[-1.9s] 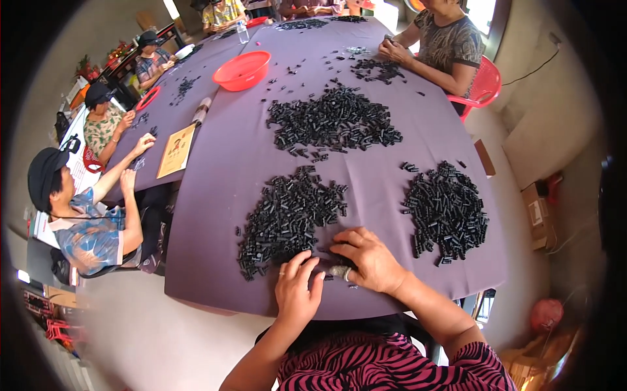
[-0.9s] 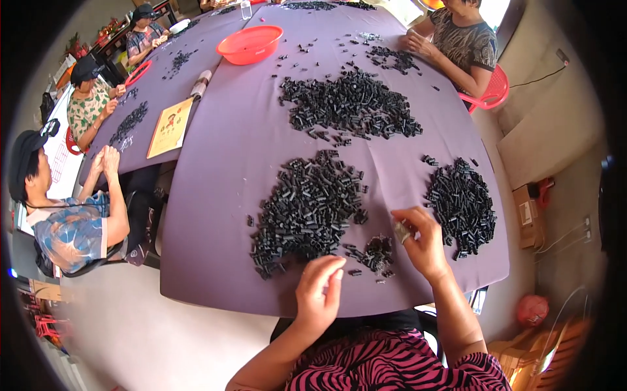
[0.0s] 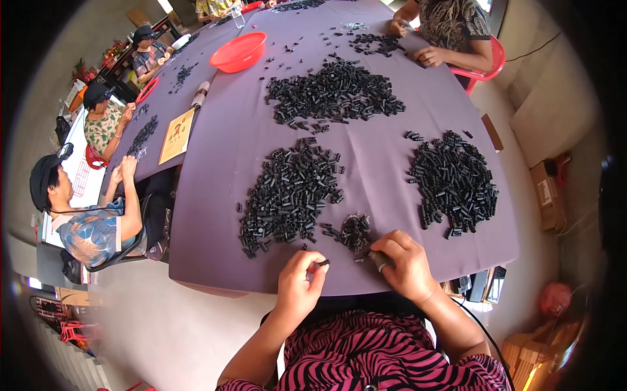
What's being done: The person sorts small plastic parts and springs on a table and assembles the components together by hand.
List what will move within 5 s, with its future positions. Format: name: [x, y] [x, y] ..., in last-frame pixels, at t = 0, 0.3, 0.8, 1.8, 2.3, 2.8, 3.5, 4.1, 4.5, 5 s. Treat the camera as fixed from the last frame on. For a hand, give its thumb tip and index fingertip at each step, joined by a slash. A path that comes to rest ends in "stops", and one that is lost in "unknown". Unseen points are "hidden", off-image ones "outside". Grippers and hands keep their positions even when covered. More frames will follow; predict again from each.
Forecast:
small black plastic tube: [324, 262] [328, 265] [338, 275] [353, 301] [347, 299] [333, 283] stops
left hand: [326, 266]/[322, 260] [330, 271]/[330, 261] [339, 282]/[339, 272] [353, 304]/[352, 300] [340, 299]/[348, 294] [331, 290]/[335, 282] stops
right hand: [381, 258]/[376, 246] [379, 258]/[376, 248] [377, 270]/[376, 261] [368, 302]/[358, 299] [356, 306]/[343, 295] [380, 254]/[371, 243] [374, 270]/[364, 254] [368, 273]/[360, 244] [374, 280]/[368, 253] [377, 280]/[371, 254]

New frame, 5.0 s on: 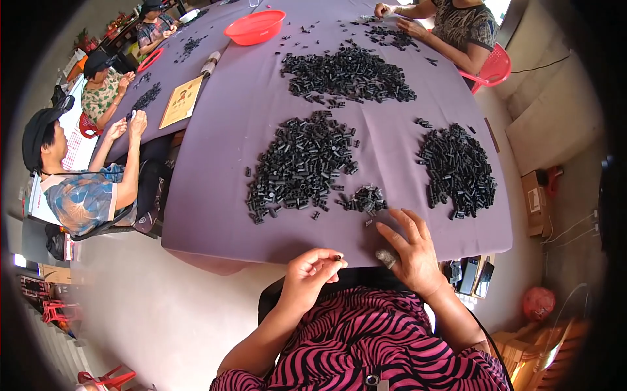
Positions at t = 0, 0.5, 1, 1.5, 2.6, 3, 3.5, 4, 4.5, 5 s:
small black plastic tube: [338, 256] [338, 257] [334, 265] [324, 260] [345, 265] [352, 267] [352, 280] [359, 270] hidden hidden
right hand: [384, 255]/[381, 227] [382, 257]/[378, 231] [350, 236]/[342, 216] [341, 233]/[330, 215] [364, 261]/[358, 250] [366, 274]/[356, 263] [375, 281]/[349, 272] [361, 285]/[350, 249] [359, 284]/[364, 263] [416, 210]/[422, 196]

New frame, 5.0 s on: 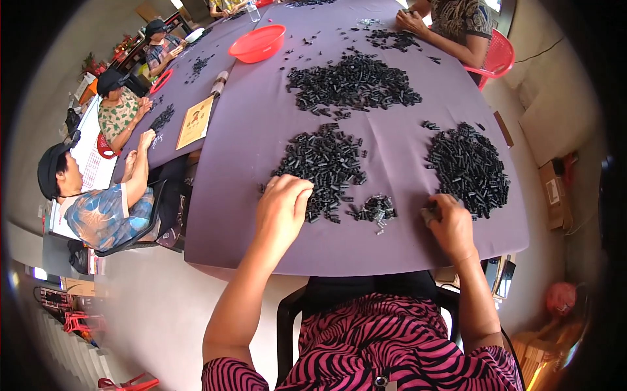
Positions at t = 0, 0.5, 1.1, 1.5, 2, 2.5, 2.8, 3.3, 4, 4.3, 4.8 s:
small black plastic tube: hidden hidden hidden hidden hidden [366, 249] [376, 257] [402, 235] [431, 208] [440, 198] [436, 199]
left hand: [307, 190]/[306, 187] [305, 186]/[305, 182] [303, 181]/[300, 176] [302, 190]/[300, 184] [308, 190]/[304, 186] [360, 251]/[363, 250] [370, 258]/[372, 259] [378, 277]/[380, 276] [319, 220]/[312, 208] [318, 214]/[316, 206] [315, 235]/[315, 225]
right hand: [427, 215]/[433, 200] [434, 211]/[437, 189] [432, 212]/[435, 194] [433, 211]/[435, 195] [432, 209]/[435, 195] [391, 256]/[391, 225] [376, 278]/[367, 240] [380, 286]/[374, 258] [419, 235]/[423, 214] [443, 221]/[444, 193] [391, 256]/[384, 238]

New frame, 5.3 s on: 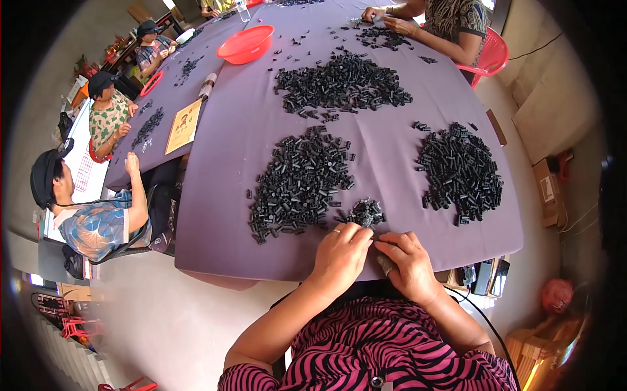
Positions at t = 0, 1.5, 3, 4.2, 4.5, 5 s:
small black plastic tube: hidden hidden [360, 266] [363, 279] [363, 280] [331, 260]
left hand: [368, 242]/[369, 234] [318, 215]/[318, 210] [351, 266]/[354, 260] [360, 281]/[362, 277] [360, 282]/[362, 278] [333, 267]/[333, 261]
right hand: [387, 264]/[379, 244] [389, 256]/[387, 245] [375, 272]/[368, 263] [381, 281]/[369, 275] [383, 286]/[361, 276] [366, 257]/[353, 243]

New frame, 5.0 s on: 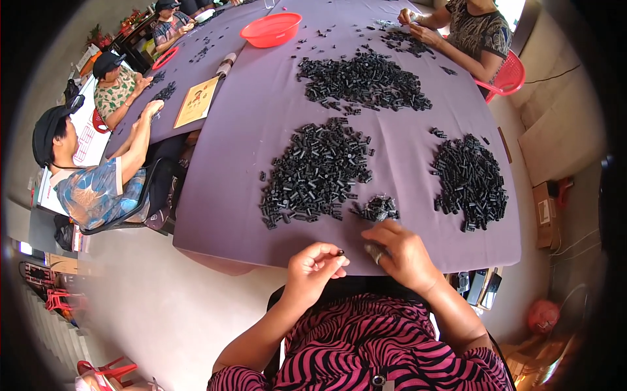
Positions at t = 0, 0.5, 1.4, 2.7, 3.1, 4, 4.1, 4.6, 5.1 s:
small black plastic tube: [340, 252] [338, 254] [349, 258] [369, 279] stops
left hand: [341, 259]/[341, 254] [337, 260]/[337, 254] [347, 264]/[346, 258] [361, 278]/[367, 279] [361, 277]/[366, 277] stops
right hand: [376, 252]/[365, 236] [343, 223]/[344, 219] [362, 265]/[352, 256] [387, 283]/[370, 275] [386, 281]/[370, 266] [381, 281]/[373, 272] stops

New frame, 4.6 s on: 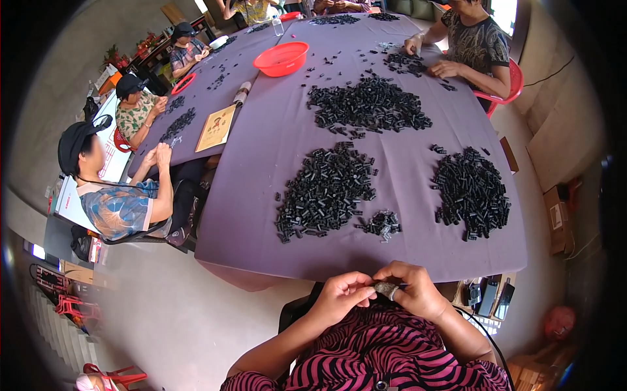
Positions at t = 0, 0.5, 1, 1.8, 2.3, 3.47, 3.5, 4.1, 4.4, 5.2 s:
small black plastic tube: [374, 285] [372, 284] [367, 277] [376, 292] [376, 292] hidden hidden [430, 226] hidden hidden
left hand: [369, 289]/[374, 285] [369, 290]/[371, 283] [361, 282]/[367, 276] [365, 291]/[378, 290] [368, 292]/[378, 290] [370, 238]/[371, 230] [366, 240]/[368, 232] [366, 245]/[368, 233] [362, 249]/[363, 236] [377, 250]/[383, 230]
right hand: [390, 289]/[377, 279] [388, 290]/[377, 280] [388, 295]/[377, 254] [376, 302]/[367, 273] [371, 305]/[368, 278] [417, 242]/[418, 221] [415, 242]/[416, 221] [394, 246]/[390, 231] [405, 243]/[401, 226] [407, 245]/[399, 228]

